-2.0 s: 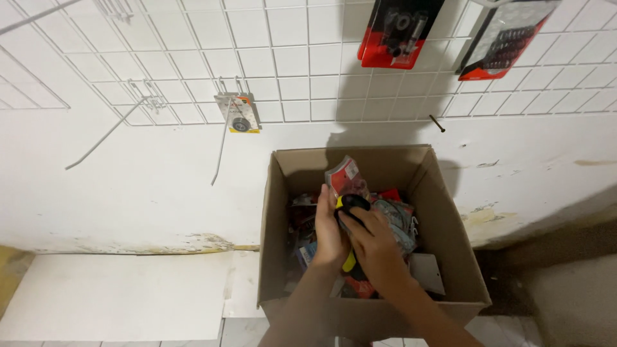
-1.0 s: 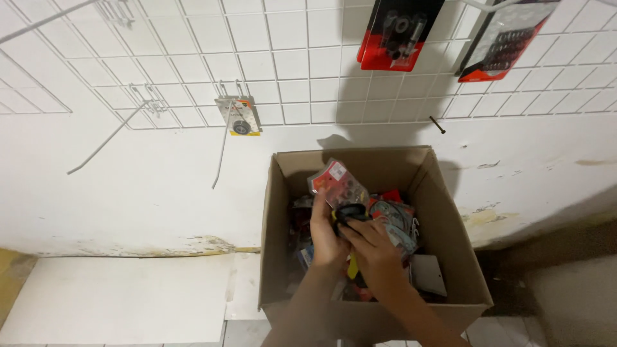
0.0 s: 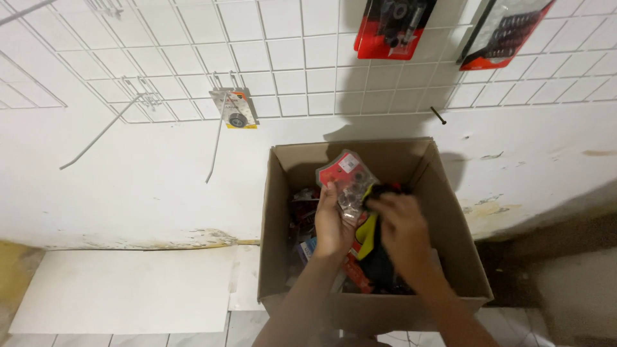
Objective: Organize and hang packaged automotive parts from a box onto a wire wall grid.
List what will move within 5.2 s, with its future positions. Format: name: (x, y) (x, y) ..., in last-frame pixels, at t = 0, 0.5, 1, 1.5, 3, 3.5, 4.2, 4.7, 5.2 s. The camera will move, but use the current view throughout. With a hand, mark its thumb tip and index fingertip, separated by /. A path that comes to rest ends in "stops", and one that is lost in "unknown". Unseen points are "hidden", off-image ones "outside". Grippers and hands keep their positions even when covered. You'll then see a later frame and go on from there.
red and clear blister pack of metal parts: (348, 183) (347, 182) (353, 185) (362, 186) (366, 196) (359, 197) (363, 196) (358, 202) (362, 194)
black and yellow cloth: (374, 231) (373, 212) (372, 226) (384, 231) (387, 217) (369, 209) (376, 212) (370, 209) (380, 209)
left hand: (328, 184)/(335, 176) (324, 187)/(337, 177) (336, 189)/(334, 179) (352, 189)/(346, 174) (368, 202)/(371, 185) (366, 205)/(355, 178) (368, 204)/(364, 182) (361, 207)/(365, 189) (363, 198)/(367, 193)
right hand: (388, 214)/(369, 201) (376, 223)/(366, 212) (378, 222)/(366, 207) (400, 204)/(392, 192) (399, 181)/(381, 161) (378, 195)/(358, 175) (389, 192)/(369, 171) (386, 194)/(357, 177) (397, 183)/(377, 163)

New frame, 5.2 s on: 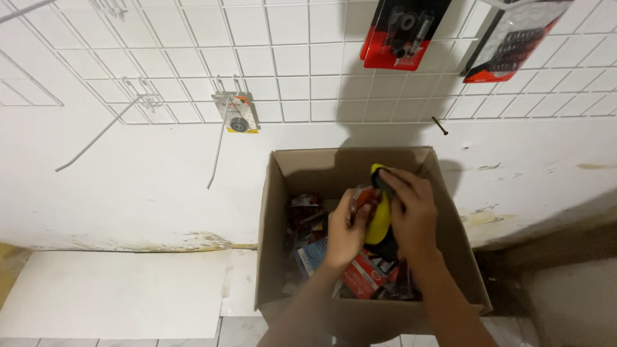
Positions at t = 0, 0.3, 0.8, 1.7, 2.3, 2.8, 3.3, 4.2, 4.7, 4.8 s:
red and clear blister pack of metal parts: (363, 200) (358, 205) (365, 201) (366, 206) (342, 193) (342, 192) (363, 187) (351, 181) (360, 177) (355, 174)
black and yellow cloth: (382, 216) (372, 217) (382, 215) (390, 217) (373, 228) (375, 225) (396, 216) (380, 223) (382, 202) (364, 213)
left hand: (365, 204)/(369, 200) (363, 210)/(368, 195) (365, 206)/(370, 191) (370, 195)/(368, 200) (331, 182)/(334, 180) (324, 186)/(327, 181) (353, 197)/(348, 191) (341, 192)/(337, 182) (348, 191)/(351, 178) (342, 189)/(344, 176)
right hand: (399, 190)/(379, 169) (381, 195)/(365, 179) (399, 190)/(381, 170) (392, 181)/(395, 164) (373, 200)/(376, 190) (376, 199)/(378, 189) (407, 186)/(422, 182) (386, 207)/(397, 193) (384, 218)/(394, 179) (359, 241)/(365, 200)

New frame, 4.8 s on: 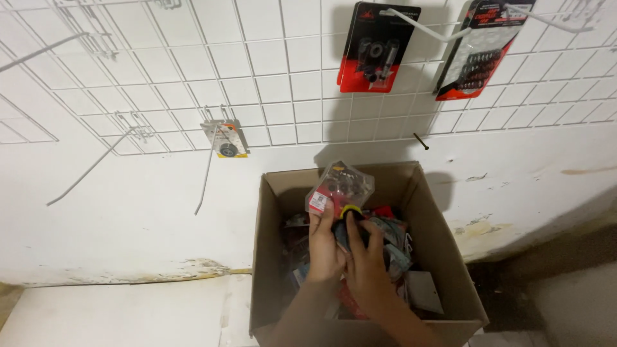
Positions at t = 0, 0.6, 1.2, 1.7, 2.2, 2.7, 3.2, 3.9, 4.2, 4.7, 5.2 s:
red and clear blister pack of metal parts: (339, 192) (344, 197) (343, 199) (347, 208) (343, 205) (354, 226) (354, 215) (334, 211) (333, 222) (331, 230) (330, 224)
black and yellow cloth: (349, 229) (361, 234) (360, 247) (370, 233) (366, 222) (356, 208) (382, 227) (360, 230) (368, 253) (349, 242) (337, 254)
left hand: (328, 207)/(330, 195) (330, 213)/(338, 202) (313, 206)/(333, 195) (333, 213)/(334, 200) (321, 213)/(327, 200) (343, 213)/(348, 201) (335, 207)/(345, 204) (326, 204)/(323, 202) (320, 204)/(339, 197) (325, 205)/(337, 202) (309, 227)/(335, 199)
right hand: (346, 256)/(348, 216) (363, 237)/(357, 212) (361, 229)/(355, 210) (371, 205)/(362, 188) (374, 211)/(363, 189) (360, 211)/(345, 194) (375, 192)/(373, 170) (354, 223)/(359, 197) (368, 246)/(349, 218) (337, 217)/(338, 181) (328, 234)/(334, 192)

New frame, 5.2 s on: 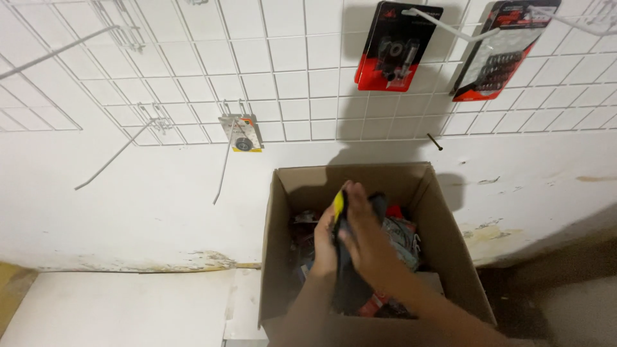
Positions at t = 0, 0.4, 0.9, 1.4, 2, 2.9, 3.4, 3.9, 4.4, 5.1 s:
red and clear blister pack of metal parts: (340, 223) (339, 218) (346, 208) (350, 220) (346, 219) (353, 223) (346, 224) (352, 214) (351, 220) (348, 218)
black and yellow cloth: (347, 253) (387, 249) (342, 241) (329, 250) (361, 253) (367, 249) (360, 251) (348, 243) (377, 259) (370, 249)
left hand: (320, 224)/(345, 198) (321, 205)/(330, 187) (326, 205)/(339, 189) (343, 232)/(339, 202) (334, 202)/(347, 187) (343, 204)/(355, 194) (342, 200)/(357, 183) (338, 201)/(350, 185) (341, 201)/(354, 185) (336, 197)/(351, 183)
right hand: (339, 232)/(346, 190) (408, 249)/(380, 229) (337, 254)/(336, 214) (340, 267)/(329, 241) (368, 225)/(358, 208) (370, 201)/(362, 190) (357, 224)/(351, 215) (361, 252)/(344, 245) (389, 231)/(373, 226) (382, 212)/(361, 203)

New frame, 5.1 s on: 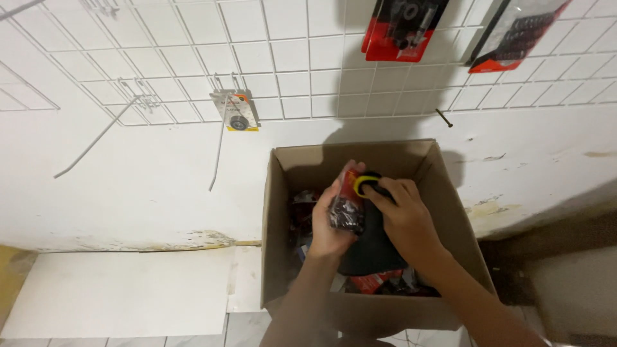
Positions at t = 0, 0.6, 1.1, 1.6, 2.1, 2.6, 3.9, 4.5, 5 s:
red and clear blister pack of metal parts: (348, 200) (355, 203) (350, 196) (350, 207) (350, 211) (360, 197) (352, 213) (360, 195) (357, 206)
black and yellow cloth: (372, 234) (377, 228) (365, 253) (369, 239) (369, 242) (352, 239) (368, 235) (353, 241) (377, 245)
left hand: (335, 179)/(351, 163) (344, 181)/(357, 164) (329, 183)/(343, 160) (344, 189)/(363, 167) (350, 184)/(365, 167) (340, 182)/(351, 166) (350, 190)/(368, 173) (342, 186)/(358, 171) (347, 190)/(363, 172)
right hand: (385, 195)/(362, 186) (389, 201)/(365, 186) (374, 241)/(356, 223) (373, 208)/(367, 186) (369, 205)/(364, 194) (357, 235)/(341, 229) (374, 209)/(362, 199) (363, 240)/(351, 236) (389, 226)/(379, 216)

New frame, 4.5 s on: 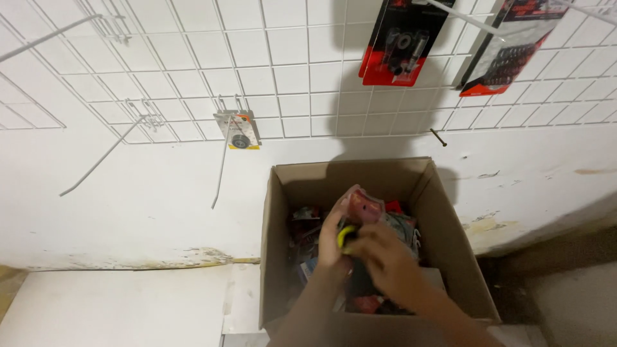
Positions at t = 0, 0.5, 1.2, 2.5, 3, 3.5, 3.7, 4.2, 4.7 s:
red and clear blister pack of metal parts: (361, 213) (358, 223) (360, 217) (355, 230) (361, 228) (354, 226) (354, 234) (350, 235) (353, 218)
black and yellow cloth: (355, 258) (378, 262) (352, 248) (365, 267) (379, 251) (371, 252) (374, 256) (366, 247) (378, 257)
left hand: (344, 204)/(358, 189) (348, 208)/(363, 191) (340, 208)/(354, 190) (347, 202)/(359, 187) (363, 206)/(368, 192) (350, 204)/(356, 192) (355, 210)/(361, 201) (349, 205)/(353, 192) (343, 205)/(356, 186)
right hand: (365, 258)/(353, 253) (390, 243)/(379, 234) (359, 265)/(349, 245) (364, 227)/(363, 219) (384, 197)/(375, 185) (378, 207)/(362, 188) (378, 209)/(370, 193) (364, 211)/(359, 189) (385, 227)/(373, 207)

